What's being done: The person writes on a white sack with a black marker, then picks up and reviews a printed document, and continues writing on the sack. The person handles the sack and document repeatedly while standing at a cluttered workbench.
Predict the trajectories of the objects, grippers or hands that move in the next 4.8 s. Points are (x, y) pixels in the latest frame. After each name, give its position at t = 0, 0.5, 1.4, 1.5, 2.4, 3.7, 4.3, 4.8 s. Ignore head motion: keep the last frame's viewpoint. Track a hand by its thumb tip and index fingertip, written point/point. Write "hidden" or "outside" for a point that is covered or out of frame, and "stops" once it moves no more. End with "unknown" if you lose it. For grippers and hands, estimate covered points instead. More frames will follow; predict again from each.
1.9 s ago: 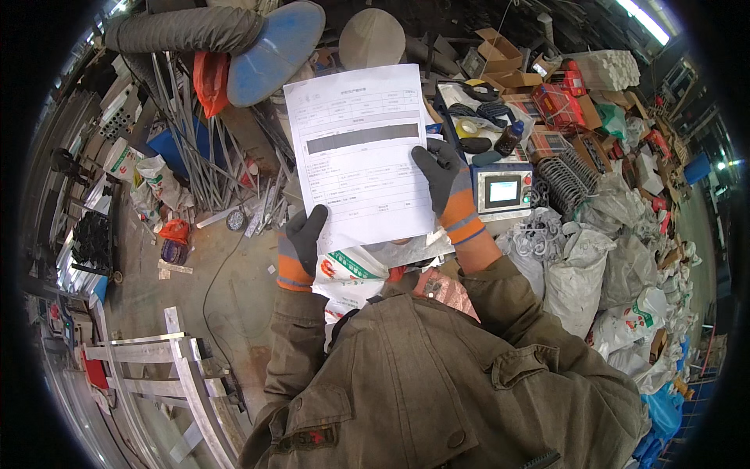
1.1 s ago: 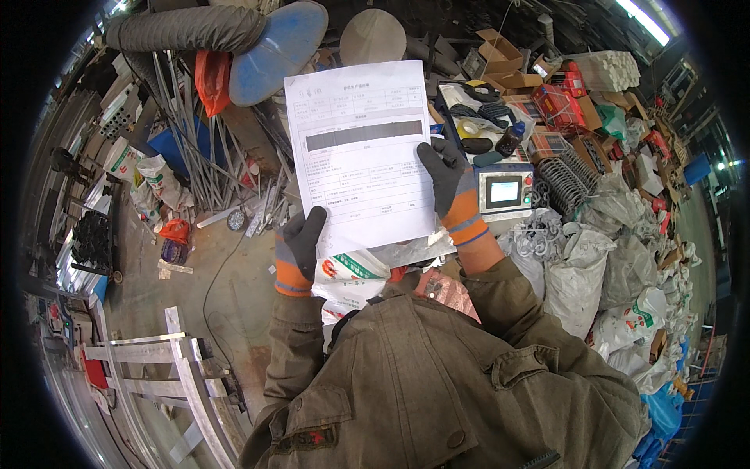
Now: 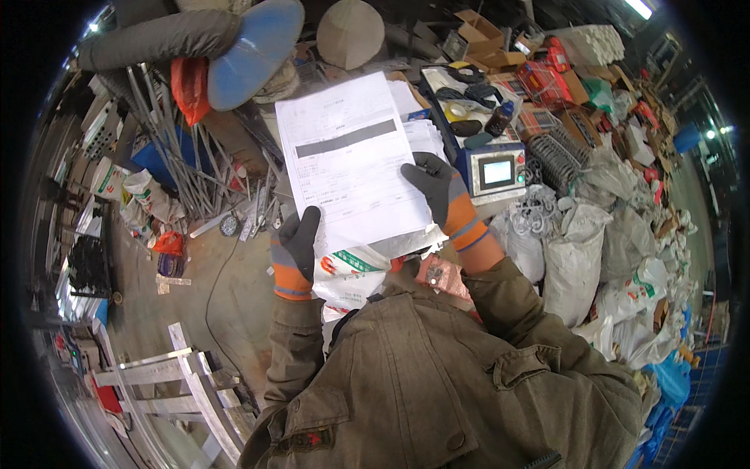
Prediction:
printed paper document with a dark stripe: (352, 162) (386, 216) (401, 164) stops
dark green glasses case: (478, 141) (478, 141) (478, 141) (478, 141) (412, 219) (391, 231) (420, 206) (431, 201)
black marker pen: hidden hidden (485, 157) (487, 154) (436, 224) (422, 227) (438, 210) (451, 202)
dark-framed eyeglasses: hidden hidden hidden hidden hidden hidden (411, 222) (426, 215)
left hand: (311, 210)/(318, 208) (348, 248)/(350, 251) (375, 299)/(375, 288) (374, 297)/(378, 288) (406, 245)/(407, 242) (386, 262)/(388, 257) (422, 237)/(421, 236) (436, 224)/(433, 226)
right hand: (405, 167)/(402, 163) (424, 225)/(428, 223) (457, 153)/(481, 148) (460, 151)/(485, 148) (430, 240)/(428, 215) (409, 247)/(413, 225) (437, 232)/(433, 216) (444, 221)/(442, 207)

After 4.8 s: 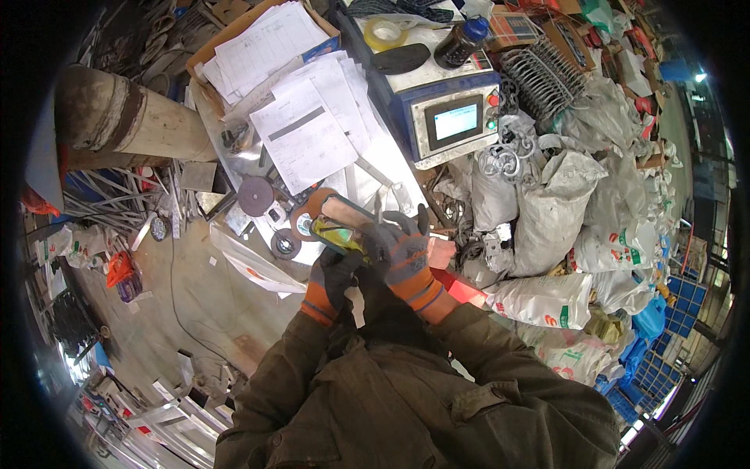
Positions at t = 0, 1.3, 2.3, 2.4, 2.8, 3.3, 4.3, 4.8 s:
dark green glasses case: (345, 225) (339, 203) (339, 203) (341, 204) (337, 202) (336, 207) (417, 93) (423, 79)
white printed woven sack: (255, 263) (255, 263) (255, 263) (255, 263) (255, 263) (255, 263) (255, 263) (267, 277)
black marker pen: (379, 211) hidden (378, 174) (375, 190) (362, 194) (370, 193) (445, 77) (421, 155)
dark-framed eyeglasses: (343, 237) (452, 246) hidden hidden hidden hidden hidden hidden
left hand: (358, 253)/(357, 248) (297, 191)/(289, 194) (333, 220)/(329, 220) (339, 221)/(334, 222) (340, 213)/(336, 220) (332, 206)/(334, 221) (322, 273)/(314, 257) (271, 288)/(274, 286)
right hand: (370, 247)/(364, 225) (428, 220)/(438, 193) (365, 188)/(369, 171) (364, 205)/(367, 190) (358, 223)/(356, 203) (357, 220)/(360, 203) (439, 103)/(438, 82) (341, 250)/(340, 220)

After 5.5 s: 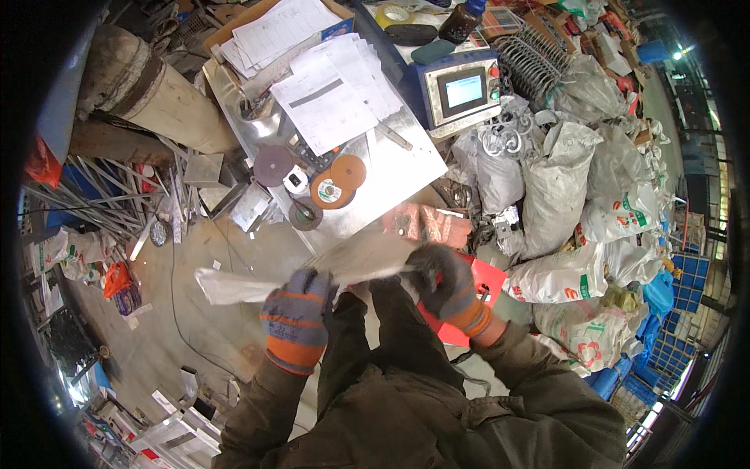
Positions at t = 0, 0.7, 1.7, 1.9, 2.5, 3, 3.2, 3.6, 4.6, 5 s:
white printed woven sack: (322, 272) (344, 166) (343, 173) (341, 180) stops
black marker pen: (412, 269) (390, 62) (399, 161) (403, 155) (388, 226) (368, 229) (372, 226) (371, 225) (377, 226) (377, 225)
left hand: (330, 290)/(324, 279) (341, 220)/(308, 193) (314, 211)/(311, 194) (312, 204)/(310, 187) (301, 196)/(306, 181) (305, 189)/(299, 184) (300, 192)/(298, 184) (299, 195)/(297, 186) (303, 192)/(303, 180) (297, 195)/(295, 185)
right hand: (411, 271)/(417, 248) (376, 73)/(382, 57) (390, 183)/(388, 168) (390, 177)/(392, 163) (385, 236)/(384, 221) (364, 233)/(368, 224) (366, 229)/(369, 221) (363, 229)/(366, 221) (368, 228)/(370, 221) (370, 226)/(373, 221)

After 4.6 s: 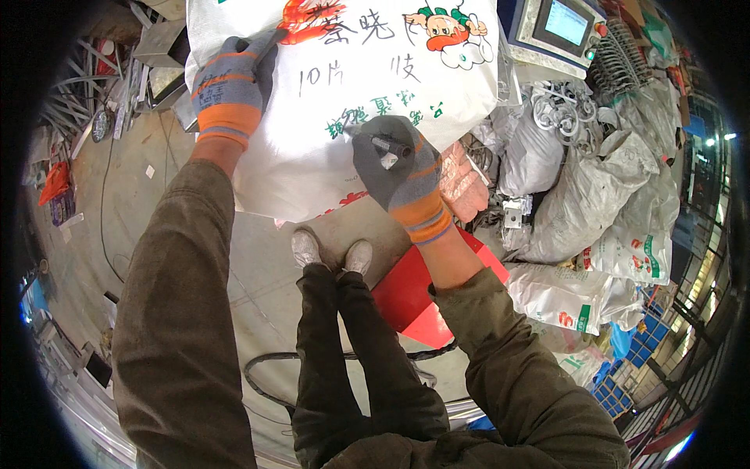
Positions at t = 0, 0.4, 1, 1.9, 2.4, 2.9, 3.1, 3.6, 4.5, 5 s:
white printed woven sack: (337, 66) (337, 65) (337, 64) (338, 66) (337, 67) (338, 63) (350, 47) (337, 33) (303, 79) (289, 101)
black marker pen: (381, 142) (381, 142) (394, 146) (418, 132) (431, 138) (468, 135) (515, 58) (499, 27) (434, 79) (429, 92)
left hand: (264, 58)/(272, 38) (254, 63)/(258, 47) (259, 55)/(271, 36) (256, 56)/(268, 36) (257, 53)/(269, 35) (251, 60)/(266, 41) (251, 67)/(265, 46) (262, 101)/(278, 60) (279, 123)/(271, 107) (275, 135)/(268, 117)
right hand: (363, 141)/(371, 130) (367, 139)/(375, 132) (368, 147)/(378, 139) (401, 128)/(409, 123) (410, 131)/(416, 126) (446, 113)/(453, 96) (489, 57)/(505, 40) (457, 6)/(492, 11) (392, 99)/(420, 92) (391, 107)/(394, 86)

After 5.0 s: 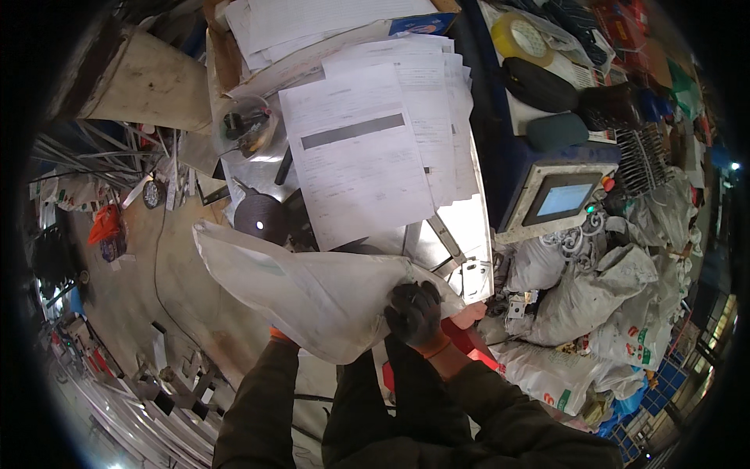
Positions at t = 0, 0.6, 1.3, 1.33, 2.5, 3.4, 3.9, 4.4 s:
white printed woven sack: (322, 291) (317, 297) (317, 289) (318, 289) (317, 286) (338, 258) (355, 260) (357, 246)
black marker pen: (416, 299) (413, 298) (411, 294) (411, 294) (410, 291) (467, 269) (463, 316) (380, 314)
left hand: (315, 304)/(309, 284) (315, 304)/(309, 285) (313, 302)/(307, 282) (313, 302)/(307, 283) (312, 301)/(306, 280) (308, 290)/(305, 268) (304, 281)/(310, 256) (303, 276)/(312, 250)
right hand: (389, 309)/(391, 299) (391, 309)/(391, 300) (392, 307)/(390, 294) (392, 307)/(389, 293) (391, 308)/(388, 293) (439, 299)/(455, 272) (437, 304)/(455, 296) (376, 315)/(378, 305)

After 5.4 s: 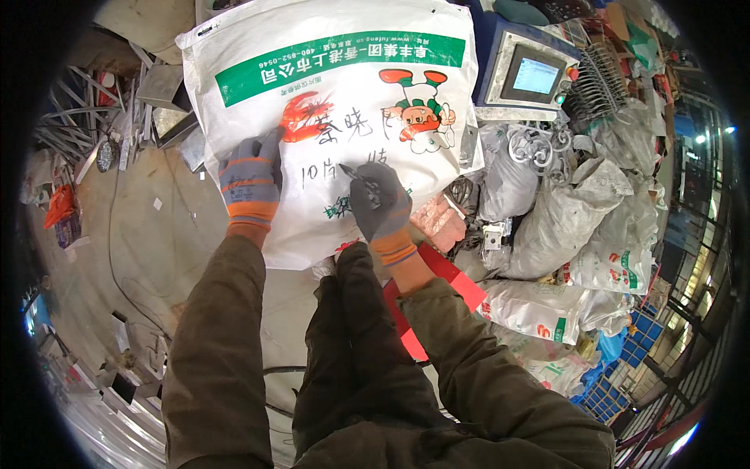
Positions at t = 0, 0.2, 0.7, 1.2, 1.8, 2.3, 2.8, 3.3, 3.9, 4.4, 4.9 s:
black marker pen: (360, 181) (361, 179) (359, 177) (357, 179) (326, 219) (326, 213) (332, 206) (333, 209) (337, 213) (341, 203) (346, 208)
right hand: (354, 184)/(362, 171) (357, 180)/(365, 170) (356, 180)/(363, 170) (352, 182)/(360, 174) (319, 223)/(323, 210) (319, 219)/(322, 204) (326, 212)/(330, 201) (327, 211)/(332, 198) (330, 213)/(333, 203) (337, 208)/(341, 197) (338, 208)/(342, 200)

